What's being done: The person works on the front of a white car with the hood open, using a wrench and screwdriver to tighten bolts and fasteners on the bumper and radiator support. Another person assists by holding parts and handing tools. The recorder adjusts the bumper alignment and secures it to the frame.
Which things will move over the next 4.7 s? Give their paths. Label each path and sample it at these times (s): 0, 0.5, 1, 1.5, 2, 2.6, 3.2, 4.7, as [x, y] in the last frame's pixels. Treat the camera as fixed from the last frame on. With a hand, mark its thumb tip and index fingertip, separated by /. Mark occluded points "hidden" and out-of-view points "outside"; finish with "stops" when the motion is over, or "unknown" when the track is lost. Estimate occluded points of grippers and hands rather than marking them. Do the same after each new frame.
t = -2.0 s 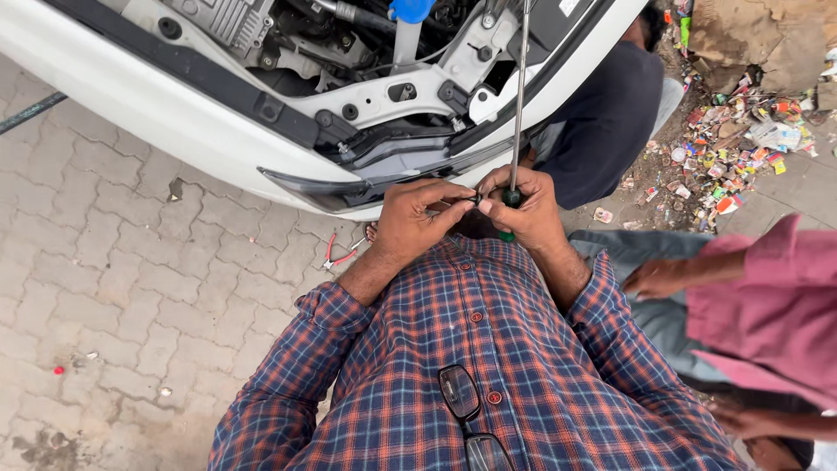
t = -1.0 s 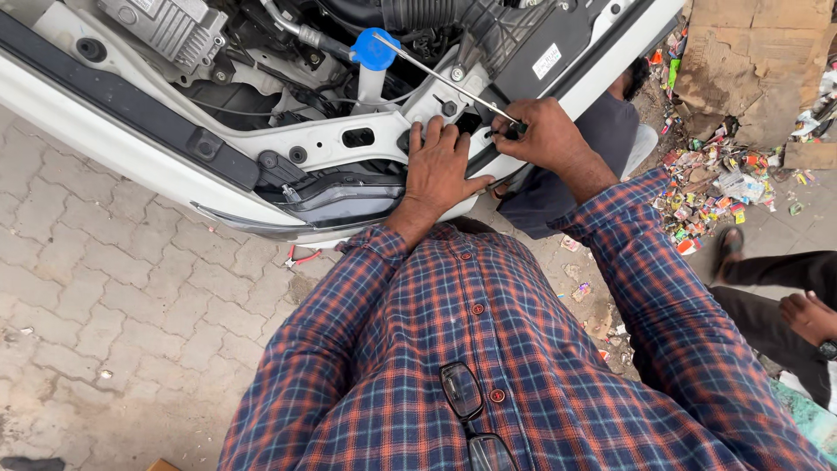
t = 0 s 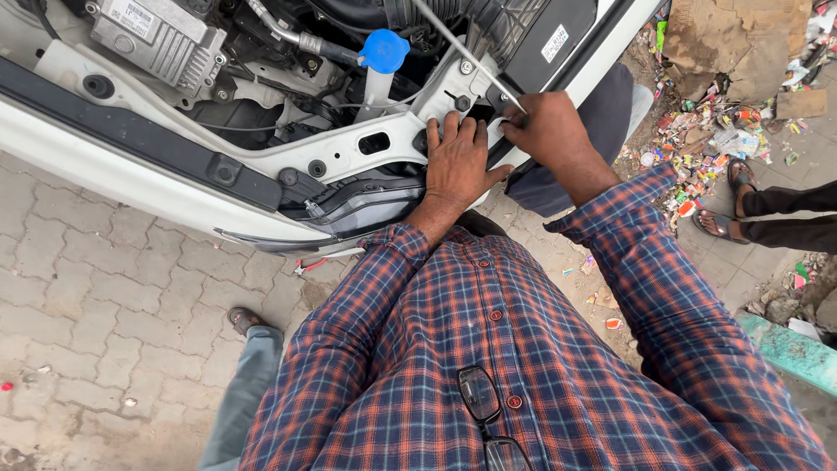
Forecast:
long green-handled screwdriver: [480, 67] [456, 92] [484, 69] [476, 71] [500, 57] [566, 63] [532, 204] [704, 54]
small black fastener clip: [505, 123] hidden hidden hidden [500, 129] [481, 138] [462, 147] [462, 147]
left hand: [510, 170]/[477, 124] [507, 169]/[477, 127] [507, 171]/[476, 125] [506, 174]/[479, 130] [509, 171]/[481, 121] [516, 170]/[493, 122] [509, 251]/[490, 230] outside
right hand: [506, 132]/[511, 116] [502, 131]/[508, 127] [501, 130]/[506, 122] [504, 132]/[510, 123] [505, 129]/[521, 120] [561, 125]/[556, 133] [554, 223]/[554, 226] [725, 78]/[725, 80]

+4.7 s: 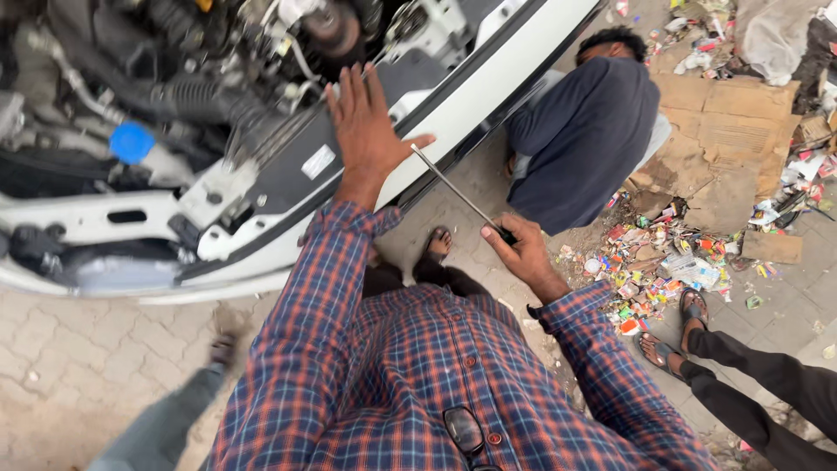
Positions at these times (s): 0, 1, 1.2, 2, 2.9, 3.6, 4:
long green-handled screwdriver: [468, 203] outside outside outside outside outside [423, 57]
left hand: [431, 139]/[367, 69] outside outside outside [557, 10]/outside [438, 102]/[414, 84] [381, 136]/[363, 127]
right hand: [483, 231]/[490, 232] outside outside outside outside outside [463, 43]/[452, 39]

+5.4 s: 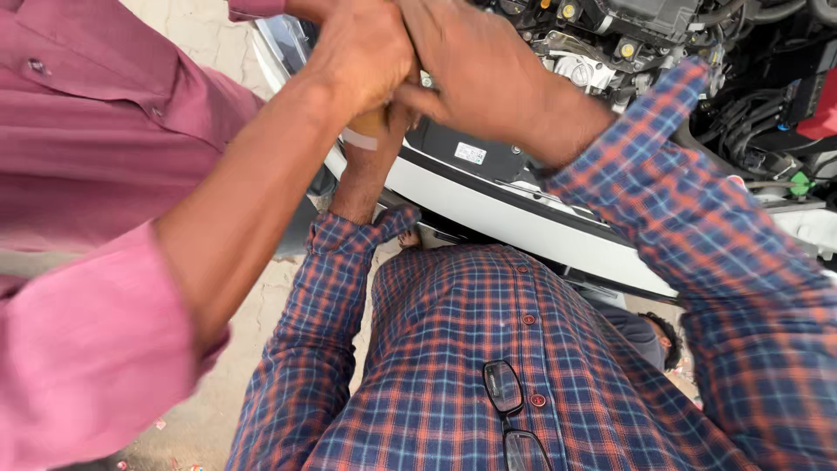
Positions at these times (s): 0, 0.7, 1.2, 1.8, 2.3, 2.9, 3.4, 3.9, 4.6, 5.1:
yellow T-handle socket wrench: hidden [372, 70] [388, 46] [413, 82] [397, 78] [405, 92] [390, 70] [431, 65] [576, 102] [591, 130]
left hand: [407, 90]/[404, 82] [384, 111]/[359, 77] [406, 116]/[398, 96] [410, 115]/[411, 107] [407, 113]/[405, 106] [430, 88]/[439, 67] [359, 15]/[402, 31] [432, 4]/[492, 41] [582, 73]/[600, 109] [591, 113]/[620, 79]

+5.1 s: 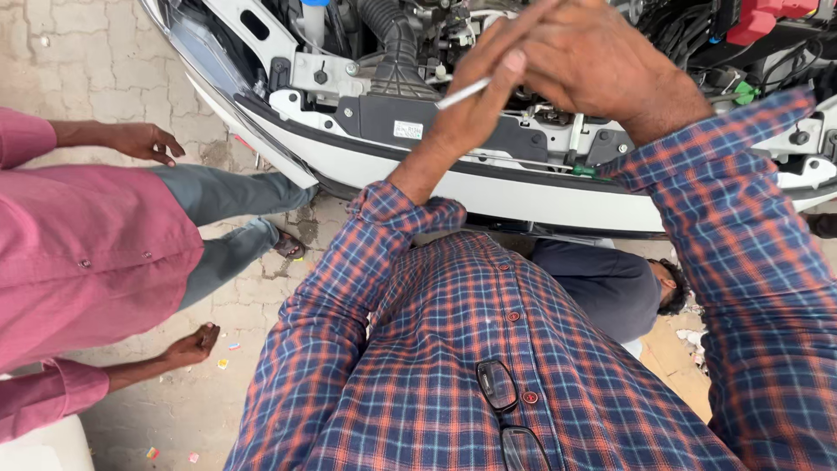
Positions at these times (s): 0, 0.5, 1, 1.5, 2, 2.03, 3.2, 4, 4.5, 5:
yellow T-handle socket wrench: [507, 72] [487, 67] [491, 66] [484, 58] [469, 67] [471, 58] [516, 79] [525, 80] [536, 88] [513, 115]
left hand: [496, 54]/[519, 15] [474, 34]/[490, 41] [481, 33]/[499, 47] [445, 45]/[465, 11] [465, 43]/[499, 14] [469, 41]/[507, 6] [513, 31]/[539, 38] [489, 62]/[529, 27] [511, 60]/[519, 36] outside/[567, 35]
right hand: [510, 74]/[520, 55] [491, 89]/[463, 18] [500, 88]/[476, 15] [475, 71]/[472, 12] [461, 62]/[482, 22] [460, 57]/[481, 20] [500, 79]/[520, 52] [529, 101]/[578, 51] [537, 95]/[536, 37] [487, 152]/[540, 87]

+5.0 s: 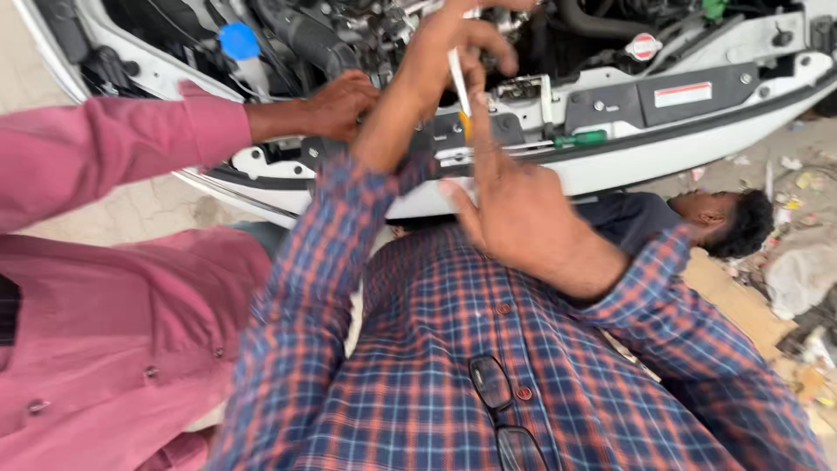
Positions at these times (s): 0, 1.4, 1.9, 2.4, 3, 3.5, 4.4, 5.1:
yellow T-handle socket wrench: [466, 118] [496, 85] [522, 58] [516, 66] [538, 35] [540, 20] [532, 55] [548, 40]
left hand: outside/[502, 14] [500, 80]/[509, 51] outside/[535, 16] [546, 126]/[514, 33] outside/[532, 11] [546, 42]/outside outside/[550, 31] [534, 74]/[541, 29]
right hand: [446, 169]/[483, 89] [495, 44]/[518, 23] [533, 79]/[533, 17] [502, 41]/[516, 23] [537, 41]/[542, 8] [553, 25]/outside [525, 98]/[573, 26] [539, 10]/outside

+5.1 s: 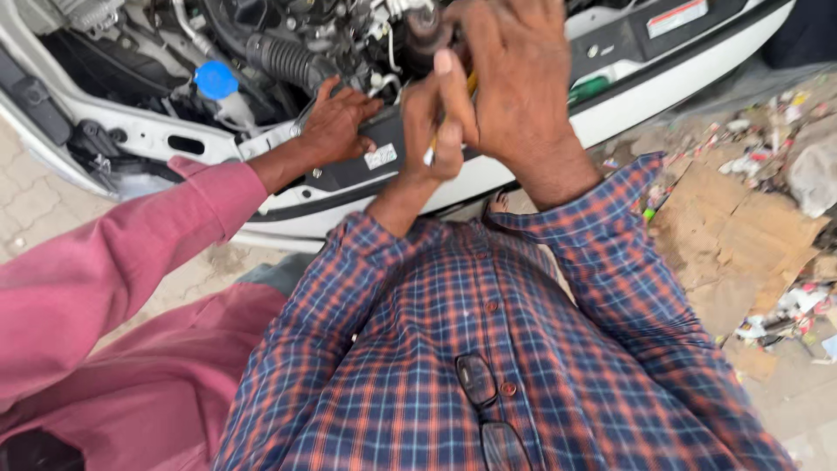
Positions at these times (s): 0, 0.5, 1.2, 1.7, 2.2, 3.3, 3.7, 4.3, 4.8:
yellow T-handle socket wrench: [466, 89] [465, 85] [568, 44] [516, 46] [531, 51] [535, 24] [550, 32] [524, 48] [515, 26]
left hand: [457, 123]/[469, 70] [423, 53]/[473, 54] [543, 49]/[570, 9] [496, 53]/[505, 6] [541, 70]/[530, 31] [517, 3]/[536, 42] [529, 22]/[532, 63] [505, 33]/[509, 60] [270, 150]/[281, 107]
right hand: [446, 69]/[457, 28] [455, 98]/[487, 41] [581, 64]/[606, 29] [529, 57]/[541, 20] [534, 58]/[532, 37] [545, 81]/outside [552, 90]/outside [557, 86]/outside [540, 82]/outside

